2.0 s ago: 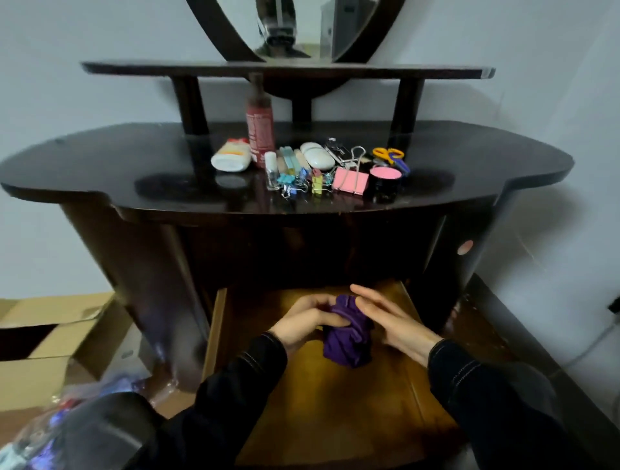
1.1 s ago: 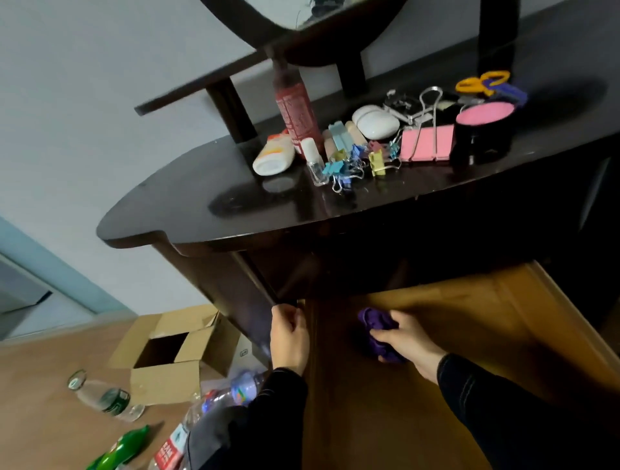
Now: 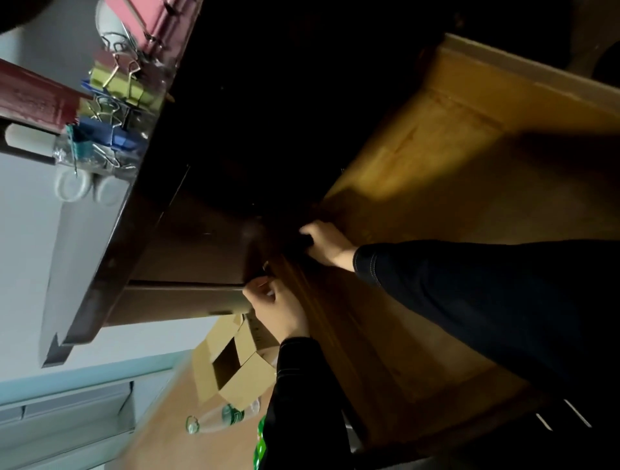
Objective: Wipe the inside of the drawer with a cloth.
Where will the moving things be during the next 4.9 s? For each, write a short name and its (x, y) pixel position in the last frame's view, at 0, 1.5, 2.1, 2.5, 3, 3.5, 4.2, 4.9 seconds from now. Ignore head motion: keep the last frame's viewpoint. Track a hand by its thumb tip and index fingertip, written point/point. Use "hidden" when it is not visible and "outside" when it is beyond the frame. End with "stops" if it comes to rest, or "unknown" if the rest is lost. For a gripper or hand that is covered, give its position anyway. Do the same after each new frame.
purple cloth: (301, 243) (305, 253) (294, 253) (299, 251) (295, 253) (296, 255) (299, 256) (311, 264)
right hand: (309, 248)/(300, 233) (309, 259)/(305, 255) (296, 259)/(294, 257) (303, 261)/(300, 254) (302, 259)/(297, 250) (305, 264)/(302, 263) (308, 266)/(304, 264) (326, 269)/(316, 269)

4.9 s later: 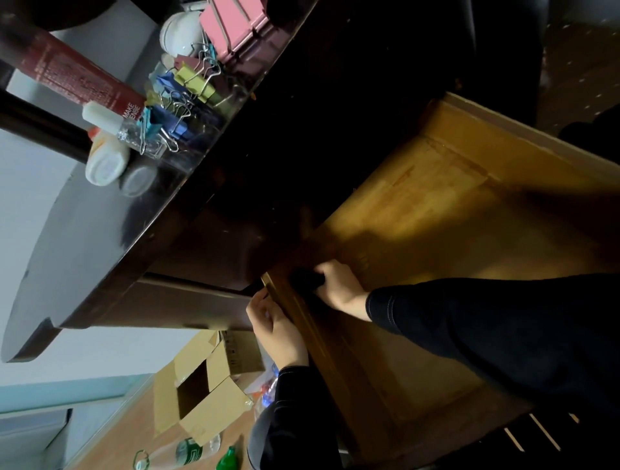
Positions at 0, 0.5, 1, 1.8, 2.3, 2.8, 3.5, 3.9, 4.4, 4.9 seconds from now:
purple cloth: (306, 280) (308, 285) (289, 275) (295, 285) (295, 280) (312, 298) (311, 305) (305, 299) (306, 303) (321, 315)
left hand: (266, 305)/(267, 292) (265, 304)/(268, 293) (268, 307)/(268, 293) (279, 320)/(271, 298) stops
right hand: (320, 286)/(310, 285) (317, 288)/(310, 287) (296, 285)/(299, 289) (308, 295)/(302, 293) (291, 287)/(292, 292) (320, 300)/(310, 297) (318, 307)/(307, 296) (311, 306)/(305, 301) (312, 315)/(301, 306) (325, 319)/(314, 305)

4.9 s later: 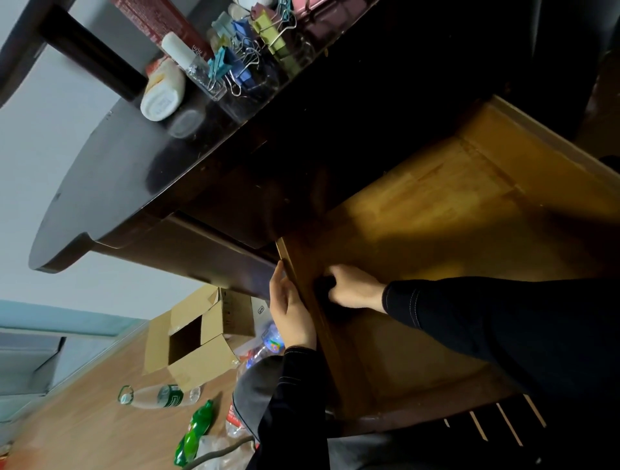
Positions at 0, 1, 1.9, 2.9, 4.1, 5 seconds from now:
purple cloth: (325, 289) (320, 284) (329, 304) (347, 253) (327, 287) (351, 332)
left hand: (287, 285)/(282, 264) (288, 289)/(282, 264) (286, 288)/(281, 267) (287, 295)/(285, 274) stops
right hand: (329, 293)/(320, 279) (324, 296)/(312, 281) (339, 310)/(316, 298) (352, 259)/(340, 247) (325, 300)/(323, 283) (340, 344)/(333, 327)

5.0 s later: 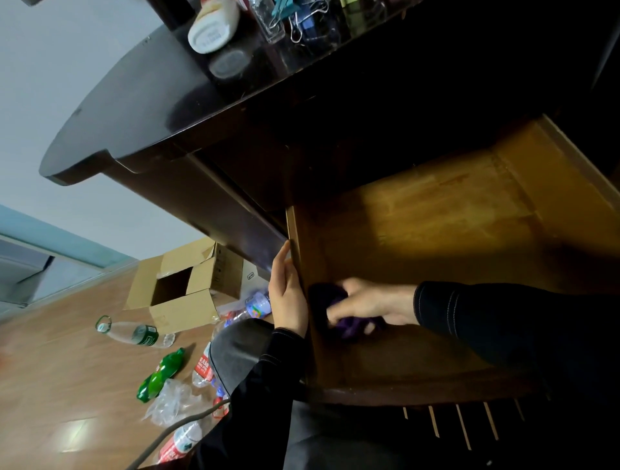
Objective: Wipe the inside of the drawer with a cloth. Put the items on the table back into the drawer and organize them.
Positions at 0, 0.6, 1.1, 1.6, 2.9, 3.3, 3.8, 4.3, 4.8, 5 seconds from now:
purple cloth: (339, 312) (341, 329) (341, 347) (322, 249) (387, 259) outside outside hidden outside outside
left hand: (287, 267)/(287, 245) (287, 267)/(288, 244) (286, 268)/(290, 244) (287, 269)/(288, 243) (295, 266)/(294, 242) (442, 130)/(471, 126) outside outside outside outside
right hand: (326, 321)/(323, 304) (333, 338)/(334, 321) (332, 369)/(335, 344) (322, 268)/(325, 248) (376, 271)/(385, 262) outside unknown

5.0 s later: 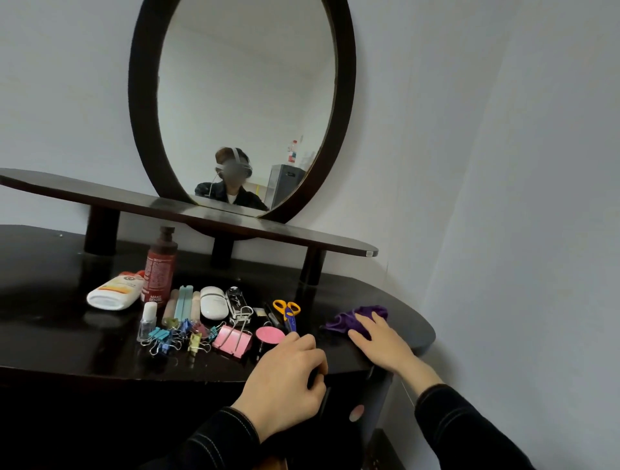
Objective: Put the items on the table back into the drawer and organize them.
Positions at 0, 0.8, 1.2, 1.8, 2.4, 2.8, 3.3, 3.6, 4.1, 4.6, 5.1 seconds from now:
dark red spray bottle: (159, 269) (159, 269) (159, 269) (159, 269) (159, 260) (142, 317) outside outside outside outside outside
white lotion bottle with red cap: (116, 292) (116, 292) (116, 292) (122, 284) (97, 278) (48, 295) outside outside outside outside outside
left hand: (322, 370)/(325, 370) (284, 359)/(299, 352) (168, 299)/(175, 293) (136, 283)/(112, 281) (94, 276)/(85, 269) (57, 316)/(75, 292) outside outside outside outside outside
right hand: (348, 331)/(356, 314) (302, 305)/(298, 315) (283, 303)/(289, 300) (221, 268)/(223, 256) (143, 253)/(161, 242) (131, 299)/(153, 279) outside outside outside outside outside

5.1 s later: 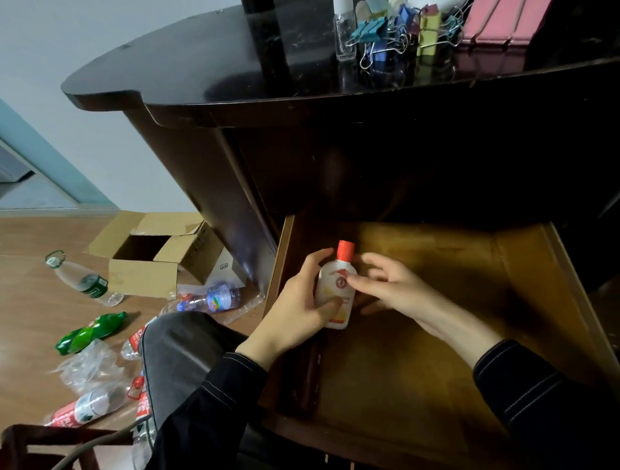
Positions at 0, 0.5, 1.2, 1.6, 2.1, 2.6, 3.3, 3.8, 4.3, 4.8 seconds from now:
dark red spray bottle: (306, 373) (318, 382) (297, 375) (297, 375) (297, 375) (297, 375) (297, 375) hidden hidden hidden
white lotion bottle with red cap: (336, 290) (368, 345) (327, 371) (328, 382) (328, 389) (327, 384) (327, 381) hidden hidden hidden
left hand: (338, 299)/(333, 249) (319, 349)/(335, 330) (299, 291)/(321, 280) (296, 285)/(315, 272) (295, 282)/(311, 273) (296, 282)/(311, 274) (306, 270)/(313, 258) (371, 4)/outside outside outside
right hand: (343, 281)/(349, 262) (362, 323)/(368, 325) (332, 364)/(338, 345) (325, 356)/(322, 300) (308, 376)/(306, 315) (334, 398)/(300, 322) (349, 328)/(346, 289) (499, 25)/(507, 57) outside (426, 10)/outside

